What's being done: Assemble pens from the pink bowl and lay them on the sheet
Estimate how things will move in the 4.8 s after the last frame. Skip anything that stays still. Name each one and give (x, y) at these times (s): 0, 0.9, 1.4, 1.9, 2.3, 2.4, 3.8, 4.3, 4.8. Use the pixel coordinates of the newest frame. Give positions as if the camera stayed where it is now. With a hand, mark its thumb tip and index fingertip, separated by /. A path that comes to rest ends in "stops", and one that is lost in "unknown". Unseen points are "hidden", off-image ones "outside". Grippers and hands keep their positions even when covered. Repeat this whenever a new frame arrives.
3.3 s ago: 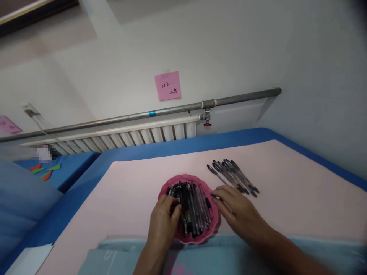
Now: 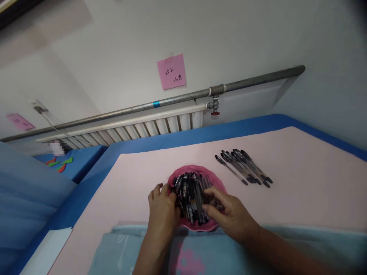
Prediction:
clear pen barrel: (204, 196) (203, 197) (189, 200) (189, 200) (189, 199) (188, 199) (169, 196) (170, 200) (172, 189)
black pen grip: hidden hidden (170, 180) (170, 180) (174, 183) (174, 183) (168, 180) (170, 181) (158, 177)
left hand: (175, 205)/(179, 198) (175, 200)/(182, 201) (173, 183)/(171, 180) (171, 182)/(170, 181) (179, 184)/(178, 184) (180, 185)/(179, 185) (171, 180)/(171, 181) (175, 181)/(174, 186) (164, 176)/(162, 179)
right hand: (205, 205)/(201, 201) (203, 206)/(199, 201) (200, 212)/(192, 207) (199, 212)/(190, 209) (199, 210)/(190, 207) (198, 209)/(190, 206) (204, 210)/(200, 217) (197, 216)/(199, 221) (197, 192)/(191, 192)

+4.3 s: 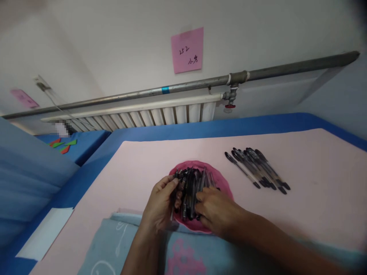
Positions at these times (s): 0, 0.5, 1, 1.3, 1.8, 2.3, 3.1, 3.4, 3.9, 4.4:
clear pen barrel: (174, 196) (178, 186) (182, 180) (183, 179) (186, 180) (184, 181) (185, 184) (184, 184) (181, 191) (180, 196)
black pen grip: (176, 176) (164, 170) (164, 174) (165, 175) (168, 176) (166, 175) (166, 176) (166, 176) (167, 174) (172, 173)
black pen end plug: hidden hidden (203, 185) (204, 183) (208, 184) (206, 187) (203, 191) (203, 192) (195, 209) (188, 220)
left hand: (182, 177)/(179, 181) (170, 171)/(167, 174) (171, 171)/(168, 174) (172, 173)/(168, 175) (176, 174)/(173, 177) (173, 173)/(170, 178) (175, 174)/(170, 180) (175, 174)/(170, 180) (173, 173)/(172, 177) (177, 174)/(178, 176)
right hand: (200, 215)/(203, 220) (205, 191)/(198, 191) (204, 183)/(204, 182) (207, 184)/(203, 182) (209, 183)/(204, 183) (206, 189)/(203, 192) (203, 194)/(203, 199) (204, 195)/(201, 197) (216, 210)/(217, 215) (217, 208)/(214, 213)

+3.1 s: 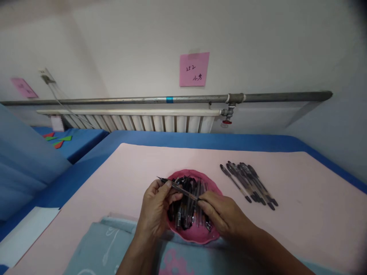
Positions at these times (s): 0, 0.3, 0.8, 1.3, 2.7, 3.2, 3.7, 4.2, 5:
clear pen barrel: (182, 191) (182, 191) (178, 198) (177, 202) (192, 219) (193, 219) (192, 220) (194, 222) (193, 223)
black pen end plug: (199, 199) (198, 200) (191, 217) (184, 227) (184, 247) (184, 248) (185, 247) hidden hidden
left hand: (174, 180)/(168, 186) (174, 180)/(168, 186) (172, 179)/(170, 183) (176, 181)/(176, 182) (200, 201)/(203, 200) (200, 200)/(204, 201) (200, 196)/(201, 202) (202, 196)/(199, 204) (202, 196)/(199, 205)
right hand: (199, 203)/(198, 208) (200, 203)/(196, 205) (209, 220)/(210, 225) (210, 218)/(207, 224) (205, 184)/(202, 185) (206, 182)/(203, 183) (202, 187)/(202, 187) (203, 188)/(204, 188) (201, 190)/(198, 186)

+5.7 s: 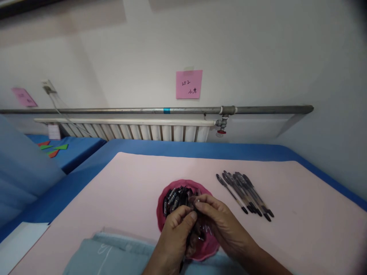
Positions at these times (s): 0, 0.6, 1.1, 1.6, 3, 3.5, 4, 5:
clear pen barrel: (188, 238) (179, 222) (157, 208) (167, 212) (182, 217) (168, 217) (178, 213) (232, 195)
silver pen tip: (197, 202) (196, 203) (161, 183) (168, 187) hidden hidden hidden hidden
black pen cap: hidden hidden hidden hidden (194, 196) (167, 187) (173, 188) hidden
left hand: (198, 209)/(196, 218) (195, 212)/(197, 219) (164, 190)/(164, 199) (169, 194)/(169, 202) (191, 206)/(191, 209) (170, 193)/(172, 201) (177, 198)/(178, 198) (169, 194)/(170, 197)
right hand: (196, 202)/(194, 200) (194, 204)/(193, 201) (201, 197)/(197, 197) (190, 206)/(184, 198) (191, 202)/(192, 197) (179, 231)/(176, 232) (182, 238)/(180, 238) (229, 199)/(227, 205)

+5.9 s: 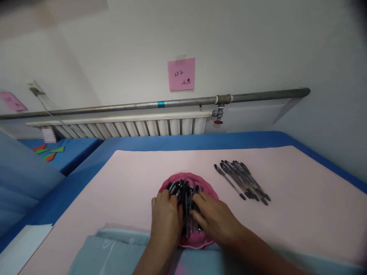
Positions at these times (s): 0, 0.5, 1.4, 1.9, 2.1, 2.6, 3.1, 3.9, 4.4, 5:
clear pen barrel: hidden hidden (182, 207) (183, 207) (186, 210) (195, 205) (196, 206) (181, 207) stops
black ink refill: hidden (165, 183) (155, 181) (157, 181) (165, 185) hidden hidden hidden hidden hidden
left hand: (177, 203)/(181, 204) (172, 187)/(171, 194) (163, 183)/(161, 185) (165, 185)/(164, 187) (171, 188)/(171, 191) (166, 193)/(169, 195) (168, 225)/(170, 220) (158, 190)/(156, 185) (163, 191)/(161, 187) (166, 189)/(163, 188)

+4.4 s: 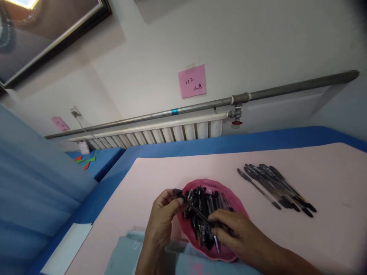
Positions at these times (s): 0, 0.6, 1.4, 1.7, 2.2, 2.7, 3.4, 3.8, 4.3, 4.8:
clear pen barrel: (202, 217) (203, 217) (205, 213) (207, 214) (200, 214) (200, 216) (199, 208) (198, 203) stops
black pen grip: (178, 193) (180, 193) (191, 197) (192, 197) (185, 193) (185, 194) (182, 190) stops
left hand: (184, 197)/(182, 193) (187, 195)/(184, 194) (198, 199)/(194, 203) (196, 196)/(193, 200) (190, 192)/(188, 194) (190, 192)/(188, 195) (190, 193)/(187, 191) (190, 195)/(188, 194) (194, 195)/(191, 192) (196, 196)/(193, 193)
right hand: (216, 228)/(209, 231) (213, 227)/(208, 231) (214, 224)/(209, 227) (216, 218)/(210, 220) (233, 237)/(235, 246) (229, 223)/(227, 232) (221, 218)/(215, 221) (221, 213)/(215, 212) (221, 214)/(215, 213) (221, 212)/(219, 213)

